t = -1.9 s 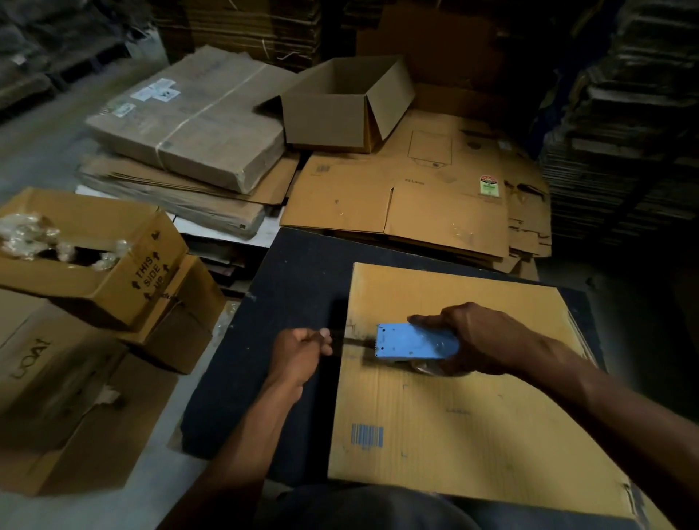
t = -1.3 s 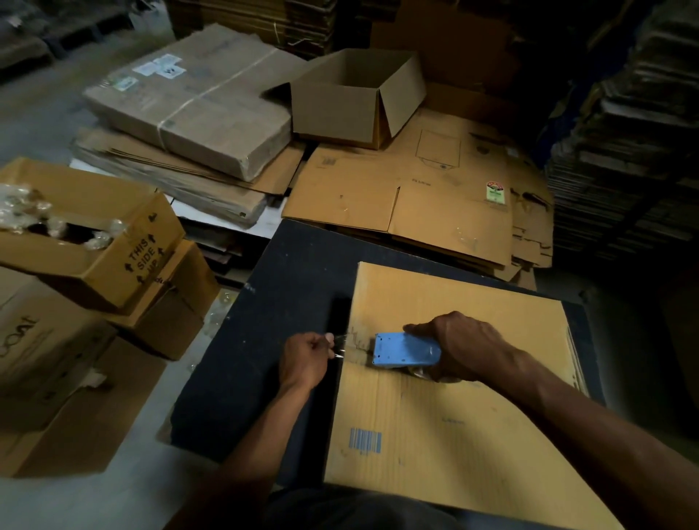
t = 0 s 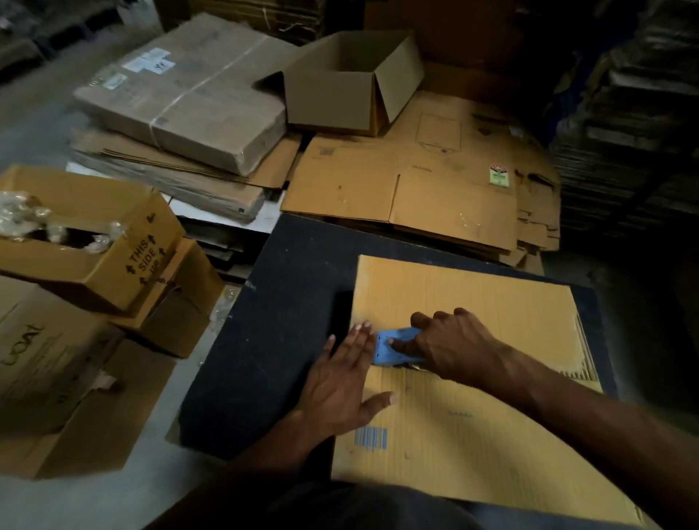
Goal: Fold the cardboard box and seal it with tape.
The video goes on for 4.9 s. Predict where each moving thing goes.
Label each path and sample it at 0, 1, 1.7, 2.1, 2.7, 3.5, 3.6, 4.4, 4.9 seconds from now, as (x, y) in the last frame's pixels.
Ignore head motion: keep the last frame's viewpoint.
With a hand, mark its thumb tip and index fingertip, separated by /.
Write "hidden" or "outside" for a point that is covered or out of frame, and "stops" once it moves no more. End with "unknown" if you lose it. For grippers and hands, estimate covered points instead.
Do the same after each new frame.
tan cardboard box with barcode: (470, 382) (437, 370) (441, 374) (441, 373) (439, 377) (439, 376) (441, 375) (437, 372) (423, 358)
blue tape dispenser with tape roll: (402, 349) (387, 340) (447, 365) (449, 366) (472, 377) (491, 387) (496, 387) (547, 403) (531, 389)
left hand: (394, 391)/(369, 330) (370, 382)/(358, 321) (379, 393)/(358, 328) (392, 385)/(371, 322) (441, 418)/(416, 346) (471, 431)/(443, 358) (475, 431)/(445, 356) (519, 461)/(488, 385) (451, 406)/(440, 346)
right hand: (410, 357)/(383, 329) (399, 351)/(377, 320) (459, 379)/(432, 344) (456, 378)/(437, 343) (477, 380)/(468, 355) (494, 390)/(488, 364) (501, 392)/(490, 362) (546, 408)/(532, 380) (528, 397)/(512, 365)

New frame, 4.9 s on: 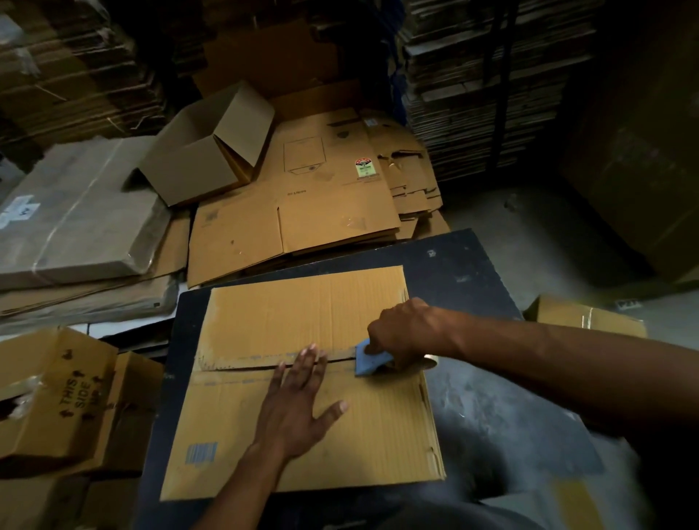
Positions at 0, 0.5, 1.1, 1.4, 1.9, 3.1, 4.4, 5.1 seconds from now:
tan cardboard box with barcode: (306, 372) (304, 371) (308, 372) (310, 371) (320, 369) (329, 368) (326, 302) (324, 298)
blue tape dispenser with tape roll: (376, 358) (408, 355) (453, 346) (480, 347) (452, 354) (498, 355) (498, 355) (492, 375)
left hand: (343, 402)/(322, 352) (358, 395)/(321, 347) (432, 391)/(376, 344) (432, 390)/(385, 339) (439, 397)/(421, 353) (436, 386)/(396, 336) (378, 376)/(371, 336) (418, 377)/(417, 369)
right hand: (391, 362)/(377, 340) (434, 360)/(400, 337) (479, 350)/(433, 332) (502, 351)/(462, 333) (449, 351)/(451, 340) (426, 317)/(423, 302) (435, 320)/(442, 313) (493, 362)/(486, 352)

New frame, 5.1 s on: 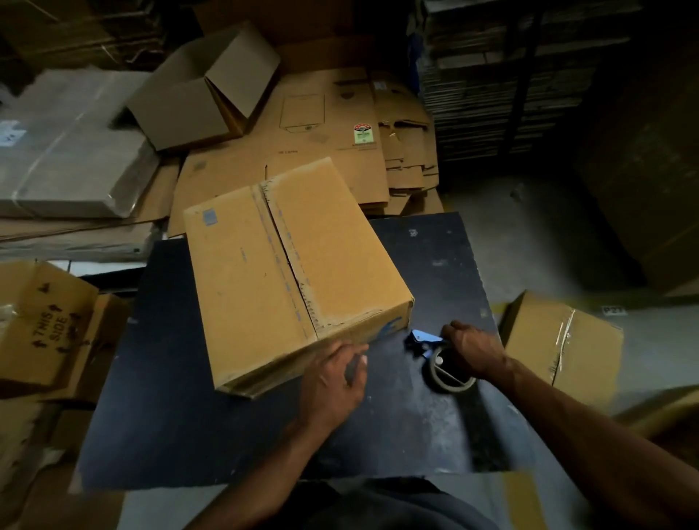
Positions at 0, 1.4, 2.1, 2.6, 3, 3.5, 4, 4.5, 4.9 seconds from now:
tan cardboard box with barcode: (293, 273) (293, 273) (293, 273) (293, 273) (293, 273) (293, 273) (283, 256) (288, 262) (288, 263)
blue tape dispenser with tape roll: (446, 362) (260, 359) (253, 363) (250, 366) (251, 364) (250, 365) (251, 365) (269, 361) (325, 336)
left hand: (362, 354)/(364, 345) (185, 389)/(193, 395) (190, 387)/(193, 394) (216, 384)/(222, 393) (223, 384)/(229, 392) (210, 415)/(205, 390) (248, 383)/(233, 357) (242, 376)/(236, 358) (244, 377)/(238, 358)
right hand: (449, 349)/(446, 339) (277, 357)/(233, 346) (274, 352)/(227, 352) (270, 355)/(225, 356) (270, 356)/(227, 355) (270, 355)/(225, 356) (273, 353)/(232, 355) (298, 346)/(254, 346) (349, 323)/(310, 321)

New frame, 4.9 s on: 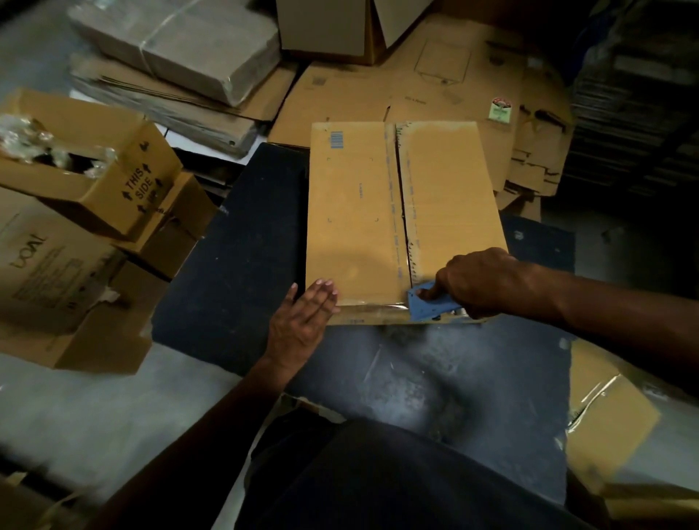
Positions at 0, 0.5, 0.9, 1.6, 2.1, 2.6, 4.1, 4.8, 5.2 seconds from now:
tan cardboard box with barcode: (402, 216) (403, 221) (383, 219) (382, 221) (383, 221) (384, 218) (380, 220) (411, 227) (414, 227)
blue tape dispenser with tape roll: (435, 304) (436, 305) (384, 302) (445, 307) (476, 311) (479, 312) (542, 324) (517, 335) (533, 362)
left hand: (328, 306)/(331, 287) (411, 340)/(398, 301) (330, 300)/(348, 287) (329, 303)/(353, 288) (331, 303)/(351, 286) (456, 349)/(440, 312) (418, 344)/(431, 311) (494, 357)/(491, 310) (481, 357)/(479, 312)
right hand: (463, 301)/(419, 283) (466, 312)/(421, 288) (404, 312)/(384, 288) (478, 317)/(427, 287) (511, 327)/(460, 292) (514, 326)/(463, 295) (587, 348)/(535, 302) (542, 339)/(527, 323) (529, 359)/(523, 344)

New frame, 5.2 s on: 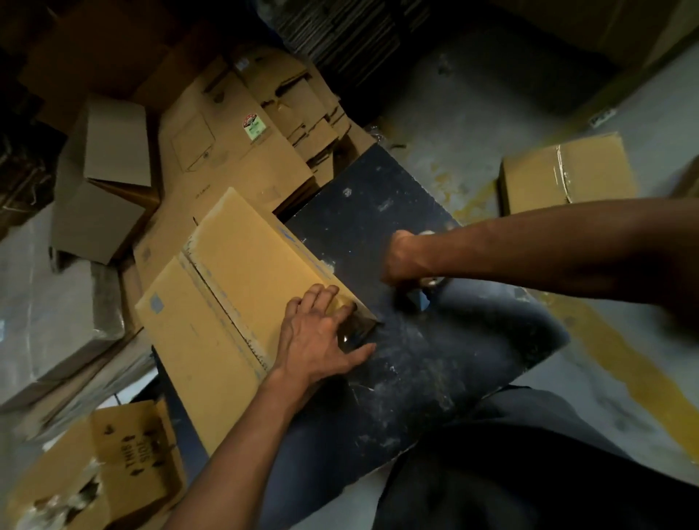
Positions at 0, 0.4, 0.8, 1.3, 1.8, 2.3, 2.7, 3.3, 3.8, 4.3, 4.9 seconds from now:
tan cardboard box with barcode: (242, 317) (248, 310) (252, 308) (239, 319) (233, 330) (238, 340) (242, 339) (239, 338) (242, 338) (238, 341) (225, 343)
blue tape dispenser with tape roll: (426, 284) (444, 277) (437, 266) (439, 258) stops
left hand: (372, 345)/(349, 306) (385, 312)/(371, 299) (365, 294)/(360, 309) (336, 289)/(346, 287) (336, 289)/(346, 286) (335, 292)/(348, 289) (336, 290)/(347, 290) (331, 289)/(341, 274) (331, 288)/(342, 276) (331, 289)/(342, 276) (310, 287)/(320, 272)
right hand: (411, 295)/(403, 284) (443, 276)/(416, 277) (424, 270)/(411, 258) (396, 328)/(366, 291) (353, 355)/(361, 314) (333, 380)/(344, 336) (334, 364)/(347, 327) (341, 317)/(347, 314) (349, 321)/(355, 298) (334, 334)/(350, 284) (315, 353)/(334, 291)

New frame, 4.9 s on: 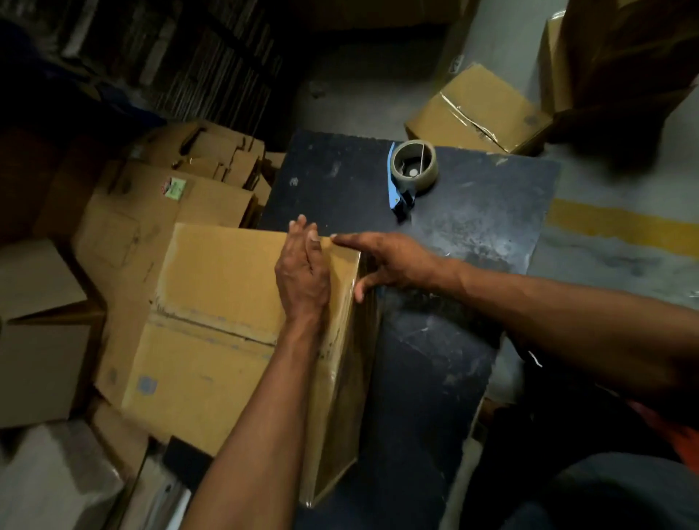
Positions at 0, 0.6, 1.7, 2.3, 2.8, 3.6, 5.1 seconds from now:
tan cardboard box with barcode: (251, 348) (251, 336) (257, 338) (258, 341) (257, 337) (256, 336) (226, 356)
left hand: (311, 236)/(311, 225) (312, 423)/(283, 382) (330, 460)/(304, 407) (329, 459)/(303, 408) (332, 457)/(301, 406) (335, 439)/(303, 404) (327, 385)/(323, 375)
right hand: (353, 297)/(335, 236) (336, 311)/(310, 251) (348, 400)/(306, 322) (330, 447)/(295, 368) (331, 450)/(300, 382) (341, 435)/(310, 381) (375, 301)/(352, 304)

